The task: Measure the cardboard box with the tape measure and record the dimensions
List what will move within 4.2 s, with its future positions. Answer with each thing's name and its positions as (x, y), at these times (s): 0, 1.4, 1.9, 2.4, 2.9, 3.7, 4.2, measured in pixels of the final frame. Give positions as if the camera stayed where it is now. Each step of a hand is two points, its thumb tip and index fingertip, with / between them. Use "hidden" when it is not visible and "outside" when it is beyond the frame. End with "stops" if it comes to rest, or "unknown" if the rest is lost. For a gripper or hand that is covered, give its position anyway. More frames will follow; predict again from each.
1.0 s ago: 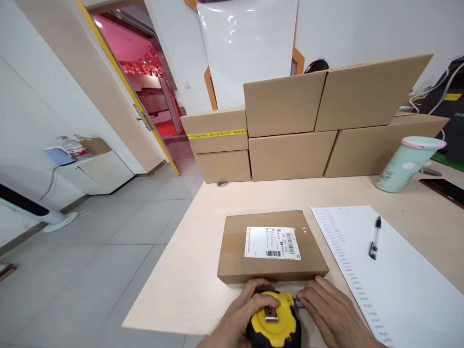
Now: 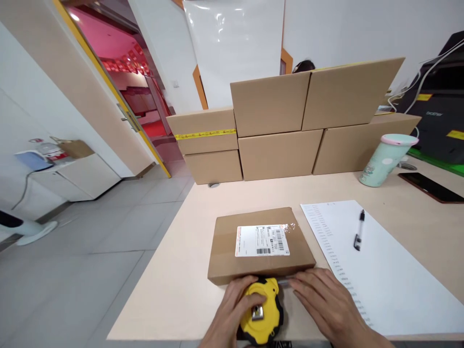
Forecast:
yellow and black tape measure: (260, 310) (252, 282) stops
black and clear pen: (360, 230) (376, 229) (369, 228) (366, 226) stops
left hand: outside/(264, 302) (389, 338)/(344, 259) (384, 316)/(342, 255) (378, 295)/(343, 252) (375, 294)/(342, 250) stops
right hand: (308, 292)/(291, 285) (361, 206)/(345, 215) (328, 221)/(336, 227) (332, 226)/(344, 233) stops

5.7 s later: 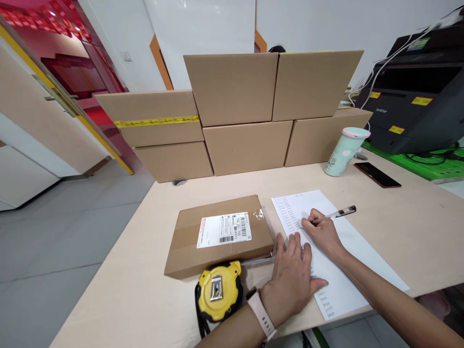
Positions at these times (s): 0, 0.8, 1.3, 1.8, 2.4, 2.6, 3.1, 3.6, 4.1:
yellow and black tape measure: (219, 290) (219, 290) (219, 290) (219, 290) (221, 293) (224, 292) (199, 303) (204, 227) (164, 232)
black and clear pen: (330, 217) (330, 216) (331, 216) (326, 227) (308, 237) (307, 232) stops
left hand: (332, 284)/(308, 244) (334, 283)/(309, 244) (333, 284)/(308, 245) (336, 284)/(310, 244) (219, 326)/(192, 292) (224, 322)/(201, 280) (190, 338)/(189, 281) (200, 235)/(196, 227) (154, 240)/(157, 226)
right hand: (304, 219)/(313, 225) (305, 220)/(315, 226) (306, 220)/(315, 225) (313, 215)/(309, 214) (309, 227)/(309, 225) (280, 280)/(271, 266) (268, 287)/(265, 294) (246, 221)/(252, 231) (260, 211)/(267, 219)

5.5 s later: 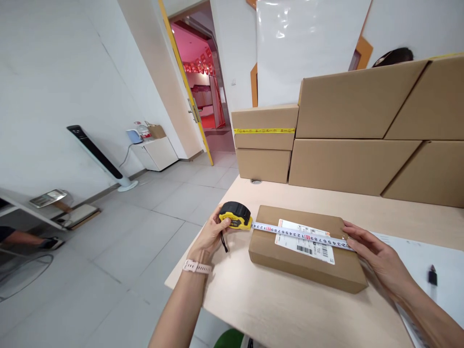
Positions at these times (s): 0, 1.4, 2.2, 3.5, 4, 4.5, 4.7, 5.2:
yellow and black tape measure: (236, 216) (235, 216) (235, 216) (235, 215) (271, 325) outside (333, 322) (331, 306)
left hand: (232, 219)/(232, 206) (231, 220)/(232, 206) (231, 219)/(232, 206) (234, 220)/(231, 207) (254, 345)/(252, 283) unknown
right hand: (347, 237)/(342, 231) (348, 237)/(342, 231) (348, 238)/(343, 232) (358, 234)/(347, 232) (442, 226)/(427, 226) (333, 229)/(318, 221) (314, 211)/(303, 209) (307, 210)/(306, 212)

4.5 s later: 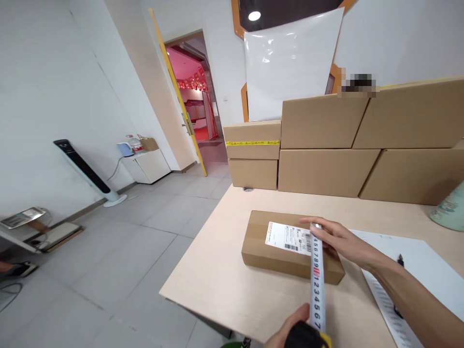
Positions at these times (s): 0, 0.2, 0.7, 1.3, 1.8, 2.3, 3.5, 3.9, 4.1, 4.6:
yellow and black tape measure: (307, 338) (316, 310) (315, 295) (306, 310) (309, 322) (317, 324) (329, 329) stops
right hand: (311, 225)/(301, 220) (297, 211)/(289, 211) (293, 212)/(292, 214) (292, 214)/(294, 217) stops

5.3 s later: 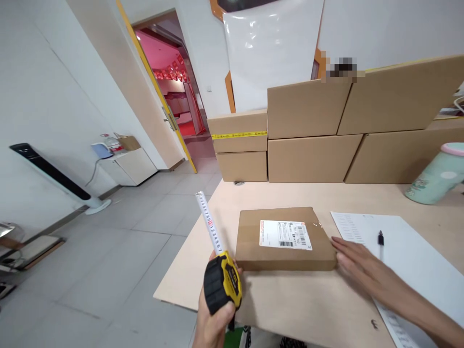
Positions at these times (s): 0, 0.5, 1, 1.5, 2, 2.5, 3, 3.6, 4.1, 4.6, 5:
yellow and black tape measure: (223, 283) (235, 235) (209, 206) (218, 224) (230, 211) (239, 173) (281, 270) (278, 273) (287, 265) (286, 263) (288, 267)
small cardboard box with shipping label: (284, 239) (266, 236) (262, 232) (272, 236) (296, 230) (294, 202) (288, 208) (290, 207) (291, 207) (289, 210) (287, 211)
left hand: (230, 300)/(215, 258) (241, 256)/(232, 208) (206, 218)/(219, 193) (214, 234)/(228, 207) (233, 208)/(238, 195) (243, 169)/(246, 167) (283, 307)/(294, 253) (282, 280)/(293, 250) (293, 277)/(304, 249) (290, 297)/(299, 238) (297, 306)/(297, 237)
right hand: (337, 256)/(326, 243) (307, 273)/(303, 226) (241, 309)/(233, 277) (310, 267)/(312, 229) (343, 210)/(328, 207) (317, 174)/(312, 189) (320, 217)/(317, 193) (306, 179)/(292, 188) (308, 181)/(293, 190) (310, 194)/(291, 199) (309, 196)/(292, 201)

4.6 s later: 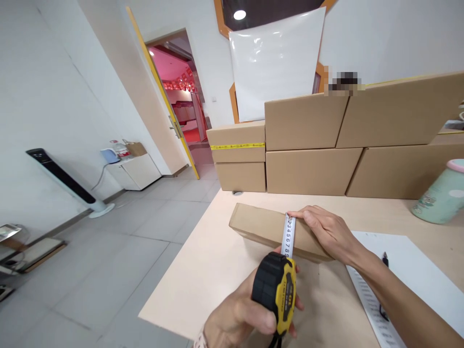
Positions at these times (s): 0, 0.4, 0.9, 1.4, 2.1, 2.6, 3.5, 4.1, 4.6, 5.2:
yellow and black tape measure: (275, 292) (277, 297) (278, 282) (279, 282) (279, 283) (278, 283) (278, 283) (277, 278) (270, 265) (267, 280)
left hand: (275, 337)/(291, 263) outside/(289, 261) (278, 311)/(295, 263) (280, 317)/(294, 262) (283, 319)/(295, 262) (283, 317)/(295, 262) (282, 318)/(293, 260) (278, 300)/(293, 257) (265, 268)/(287, 249) (266, 307)/(280, 250)
right hand: (304, 213)/(286, 216) (303, 215)/(287, 219) (304, 203)/(288, 212) (304, 203)/(289, 213) (304, 204)/(288, 212) (303, 203)/(287, 211) (303, 205)/(288, 211) (301, 203)/(288, 211) (302, 203)/(289, 209) (300, 212)/(287, 213)

